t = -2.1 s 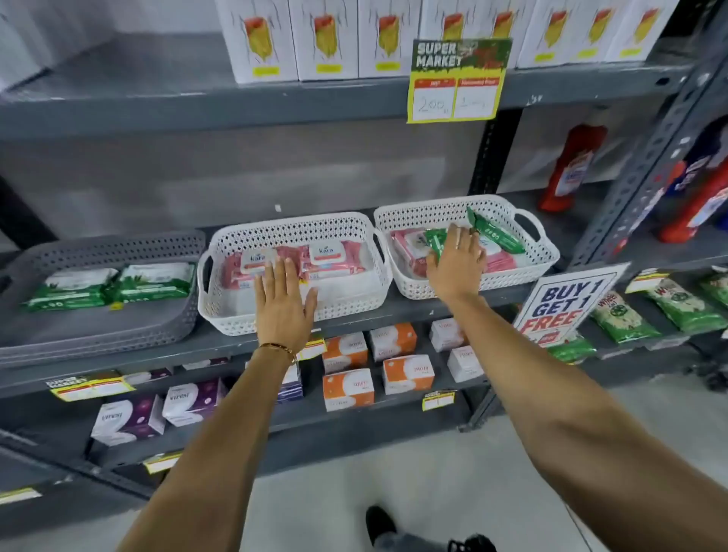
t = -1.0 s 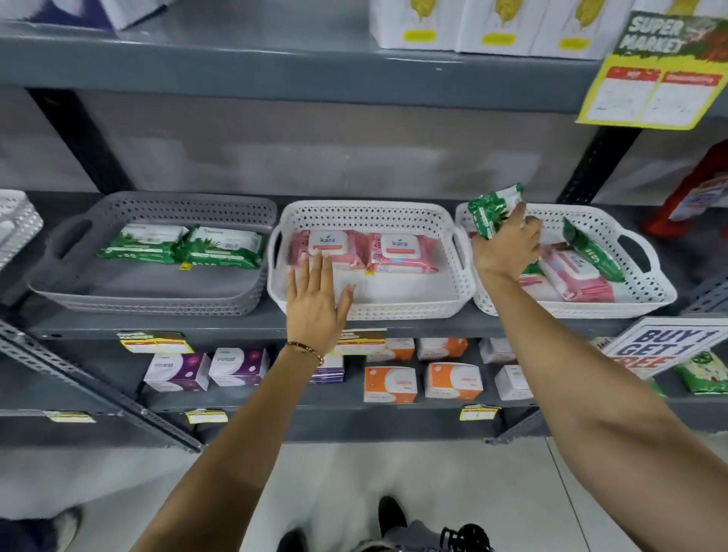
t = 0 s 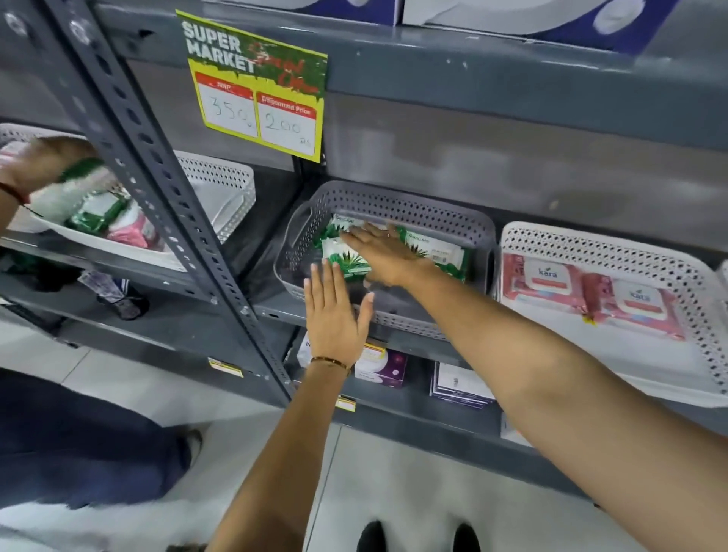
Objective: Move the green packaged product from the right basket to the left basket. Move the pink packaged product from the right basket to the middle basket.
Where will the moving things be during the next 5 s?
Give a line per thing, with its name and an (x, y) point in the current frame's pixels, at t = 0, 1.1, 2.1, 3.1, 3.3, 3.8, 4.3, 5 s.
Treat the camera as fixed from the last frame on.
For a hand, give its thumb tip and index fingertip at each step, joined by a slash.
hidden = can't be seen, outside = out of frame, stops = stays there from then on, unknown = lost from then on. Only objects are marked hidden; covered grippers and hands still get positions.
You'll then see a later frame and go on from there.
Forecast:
green wipes pack: hidden outside outside (443, 279) (448, 285) stops
pink Kara wipes pack: outside outside outside outside outside outside outside (715, 306)
left hand: (369, 289)/(333, 266) outside outside/(704, 338) (443, 338)/(416, 296) (492, 343)/(466, 300) outside/(718, 341) outside/(716, 348) (606, 348)/(562, 313)
right hand: (371, 278)/(342, 229) outside outside (466, 295)/(455, 268) (556, 268)/(538, 250) outside outside (706, 279)/(698, 304)

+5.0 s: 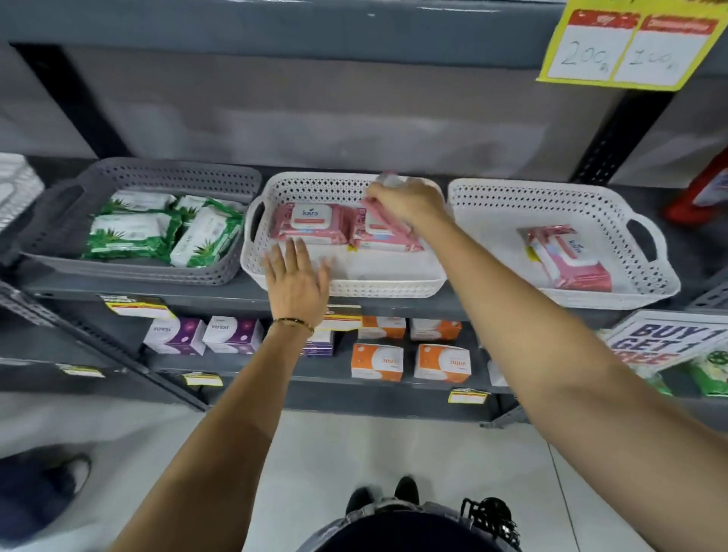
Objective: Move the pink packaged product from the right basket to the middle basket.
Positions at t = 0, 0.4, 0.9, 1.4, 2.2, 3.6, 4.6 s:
pink Kara wipes pack: (388, 209) (321, 249) (324, 245) (324, 245) (324, 245) (312, 253) (309, 253)
pink Kara wipes pack: (569, 257) (569, 257) (570, 255) (559, 250) (390, 253) (377, 261) (373, 258)
left hand: (323, 262)/(294, 241) (301, 267)/(257, 247) (462, 254)/(435, 223) (463, 258)/(436, 229) (321, 264)/(300, 237) (327, 243)/(320, 209) (328, 228)/(316, 203)
right hand: (366, 187)/(382, 211) (327, 193)/(344, 208) (545, 238)/(569, 230) (561, 275)/(589, 248) (402, 273)/(401, 229) (374, 234)/(403, 216) (365, 230)/(387, 209)

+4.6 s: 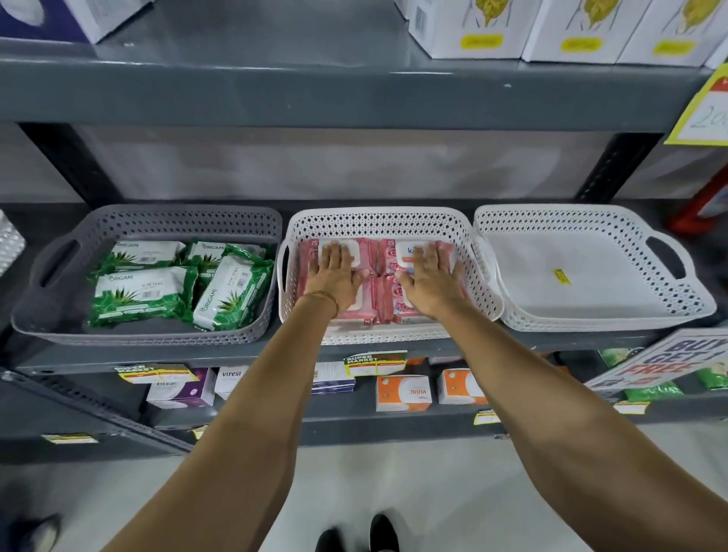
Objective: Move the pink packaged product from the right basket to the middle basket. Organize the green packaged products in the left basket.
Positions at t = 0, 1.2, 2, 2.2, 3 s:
green wipes pack: (142, 295) (181, 296) (186, 301) (188, 305) (178, 310)
green wipes pack: (232, 289) (209, 301) (206, 305) (212, 306) (219, 306)
left hand: (362, 268)/(343, 242) (155, 310)/(141, 274) (141, 261)/(131, 239) (147, 267)/(143, 245) (166, 271)/(162, 246)
right hand: (400, 268)/(418, 243) (224, 324)/(213, 270) (194, 272)/(225, 246) (202, 271)/(226, 246) (193, 275)/(213, 249)

